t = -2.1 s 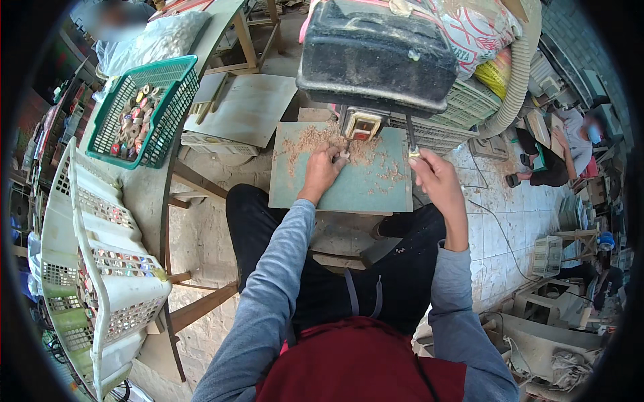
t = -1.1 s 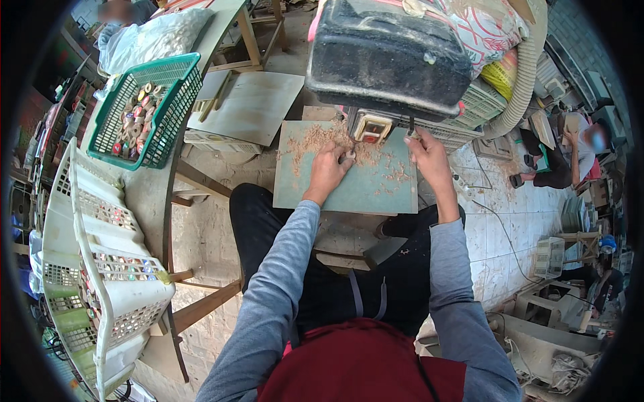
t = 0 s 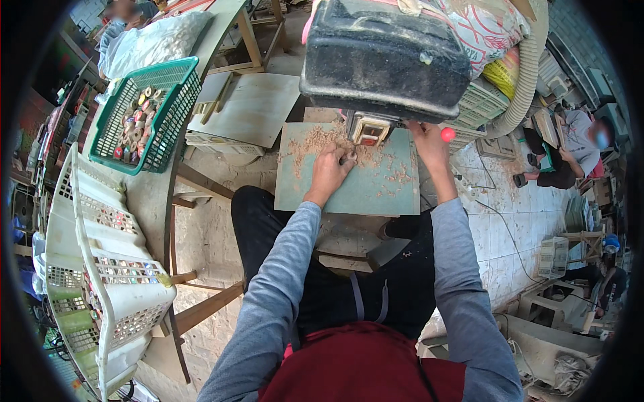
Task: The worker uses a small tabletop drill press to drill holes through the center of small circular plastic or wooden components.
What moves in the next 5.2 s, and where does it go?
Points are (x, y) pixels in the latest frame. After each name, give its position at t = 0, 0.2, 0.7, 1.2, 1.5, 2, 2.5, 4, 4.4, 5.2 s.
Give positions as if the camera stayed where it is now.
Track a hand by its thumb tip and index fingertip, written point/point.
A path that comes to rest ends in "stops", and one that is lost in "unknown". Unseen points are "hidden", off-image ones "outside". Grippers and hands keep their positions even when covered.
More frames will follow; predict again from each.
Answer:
drill press feed handle with red knobs: (433, 126) (434, 131) (434, 132) (428, 142) (428, 142) (428, 142) (428, 142) (428, 142) (428, 142) (416, 133)
small wooden disc: (351, 157) (351, 157) (352, 156) (338, 161) (249, 75) hidden hidden hidden hidden hidden
small wooden disc: hidden hidden hidden hidden hidden hidden (397, 205) (349, 166) (351, 156) (352, 156)
left hand: (353, 163)/(349, 153) (353, 164)/(348, 155) (354, 163)/(349, 151) (343, 165)/(335, 157) (250, 87)/(255, 84) (347, 175)/(351, 172) (389, 215)/(391, 199) (350, 174)/(347, 162) (351, 164)/(349, 153) (354, 164)/(348, 151)
right hand: (409, 124)/(414, 119) (414, 114)/(420, 113) (414, 115)/(419, 113) (450, 171)/(437, 169) (443, 172)/(433, 172) (432, 190)/(423, 174) (405, 202)/(396, 203) (430, 175)/(415, 177) (436, 171)/(419, 170) (410, 152)/(417, 147)

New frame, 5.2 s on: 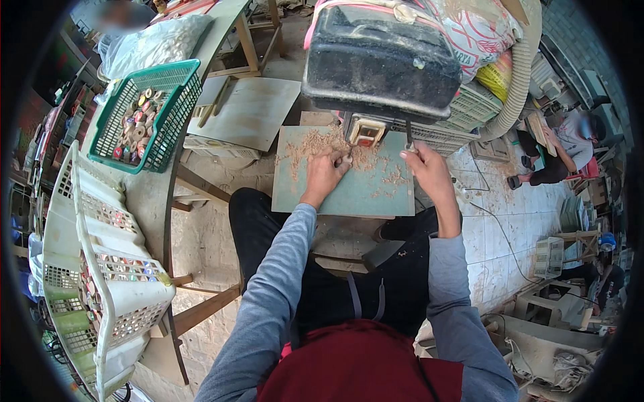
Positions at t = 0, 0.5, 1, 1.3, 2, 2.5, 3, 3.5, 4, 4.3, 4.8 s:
drill press feed handle with red knobs: (410, 136) (410, 128) (426, 136) (422, 136) (418, 144) stops
small wooden disc: (347, 159) (347, 159) (347, 161) (347, 158) (300, 128) hidden hidden hidden hidden hidden hidden
small wooden disc: hidden hidden hidden hidden hidden hidden (386, 203) (376, 203) (350, 184) (345, 165) (347, 159)
left hand: (349, 166)/(344, 154) (349, 166)/(345, 154) (349, 166)/(344, 154) (348, 165)/(343, 154) (305, 128)/(302, 123) (321, 155)/(326, 152) (381, 211)/(383, 192) (376, 211)/(375, 196) (351, 193)/(348, 179) (346, 174)/(344, 162) (348, 167)/(344, 156)
right hand: (404, 155)/(411, 150) (401, 134)/(407, 125) (410, 115)/(415, 111) (408, 103)/(415, 98) (460, 174)/(440, 171) (433, 188)/(429, 175) (396, 198)/(393, 174) (381, 202)/(379, 181) (404, 189)/(398, 178) (411, 186)/(404, 178) (433, 161)/(423, 149)

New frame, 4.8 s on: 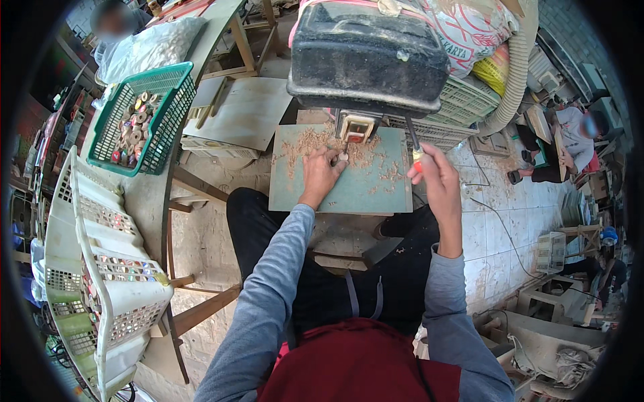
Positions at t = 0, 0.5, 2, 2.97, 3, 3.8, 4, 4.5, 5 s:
drill press feed handle with red knobs: (414, 138) (404, 130) (404, 124) (415, 133) (419, 133) (415, 139) stops
small wooden disc: (343, 157) (344, 155) (344, 157) (344, 158) (346, 158) (236, 80) hidden hidden hidden
left hand: (344, 164)/(340, 154) (347, 163)/(340, 152) (346, 163)/(340, 153) (347, 161)/(340, 154) (349, 160)/(342, 153) (230, 90)/(245, 82) (200, 90)/(227, 78) (196, 392)/(193, 357) (127, 278)/(128, 279)
right hand: (428, 156)/(417, 145) (398, 145)/(405, 146) (395, 128)/(401, 121) (404, 96)/(410, 88) (407, 99)/(413, 91) (447, 172)/(426, 173) (436, 168)/(417, 171) (427, 173)/(420, 173) (424, 173)/(418, 174)

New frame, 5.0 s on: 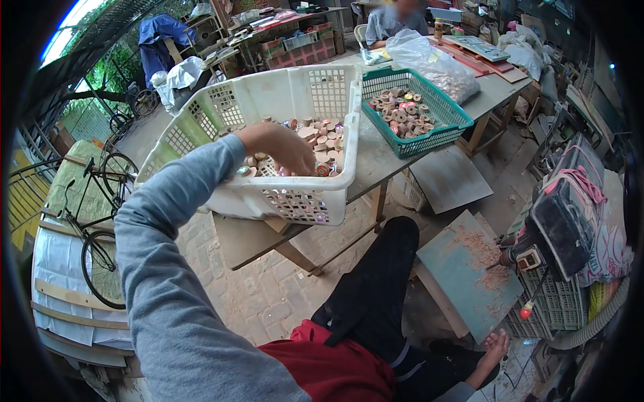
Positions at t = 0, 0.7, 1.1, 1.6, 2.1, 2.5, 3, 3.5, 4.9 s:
left hand: (310, 174)/(301, 174) (329, 182)/(326, 184) (320, 188)/(322, 188) (318, 194)/(323, 195) (307, 193)/(310, 189) (315, 194)/(318, 194) (333, 198)/(337, 201) (319, 191)/(324, 197) (324, 129)/(339, 128)
right hand: (505, 332)/(501, 330) (498, 333)/(494, 331) (493, 333)/(491, 331) (492, 334)/(489, 332) (492, 332)/(489, 332) (492, 332)/(488, 332) (493, 332)/(488, 334) (493, 330)/(489, 333) (506, 347)/(509, 332)

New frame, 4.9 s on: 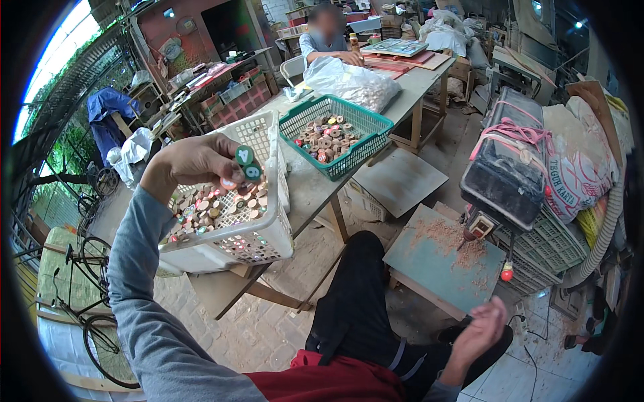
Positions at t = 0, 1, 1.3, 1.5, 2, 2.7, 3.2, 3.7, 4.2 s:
handful of small wooden discs: (245, 166) (423, 321) (443, 318) (451, 320) (455, 321) (499, 321) (497, 320) (497, 322) (505, 318)
small wooden disc: hidden hidden hidden hidden hidden (439, 263) (442, 271) (446, 260) (454, 251)
left hand: (238, 182)/(252, 177) (430, 310)/(432, 318) (444, 313)/(446, 319) (449, 326)/(443, 328) (454, 323)/(459, 314) (436, 265)/(438, 260) (438, 279)/(441, 265) (441, 268)/(444, 258) (451, 259)/(452, 249)
right hand: (496, 311)/(495, 296) (443, 308)/(433, 309) (460, 306)/(451, 305) (461, 310)/(454, 309) (465, 308)/(459, 306) (518, 308)/(515, 303) (515, 307)/(512, 302) (518, 304)/(510, 309) (526, 297)/(516, 305)

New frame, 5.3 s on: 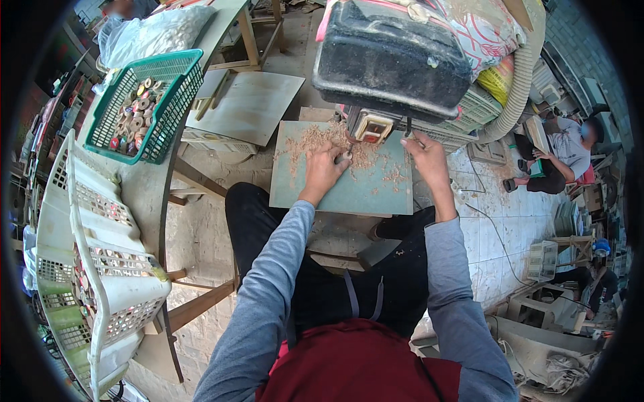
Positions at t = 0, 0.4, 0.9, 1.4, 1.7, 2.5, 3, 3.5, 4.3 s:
drill press feed handle with red knobs: (409, 128) (410, 126) (433, 130) (422, 135) (410, 132) (413, 140) (413, 140) (413, 140) (420, 139)
handful of small wooden discs: hidden hidden hidden hidden hidden (392, 214) (396, 216) (403, 211) (435, 191)
small wooden disc: (346, 155) (346, 156) (346, 156) (346, 156) (345, 156) (325, 157) (325, 157) (325, 157) hidden
small wooden disc: hidden hidden hidden hidden hidden hidden (349, 189) (341, 178) (345, 156)
left hand: (349, 164)/(343, 152) (349, 164)/(343, 152) (347, 164)/(341, 153) (347, 164)/(342, 154) (346, 163)/(340, 154) (375, 201)/(379, 186) (361, 191)/(358, 180) (345, 185)/(340, 171) (348, 160)/(342, 150)
right hand: (404, 141)/(412, 134) (405, 131)/(413, 123) (408, 121)/(413, 120) (409, 102)/(422, 99) (410, 150)/(410, 148) (393, 188)/(380, 198) (400, 185)/(378, 189) (410, 181)/(390, 184) (432, 162)/(425, 154)

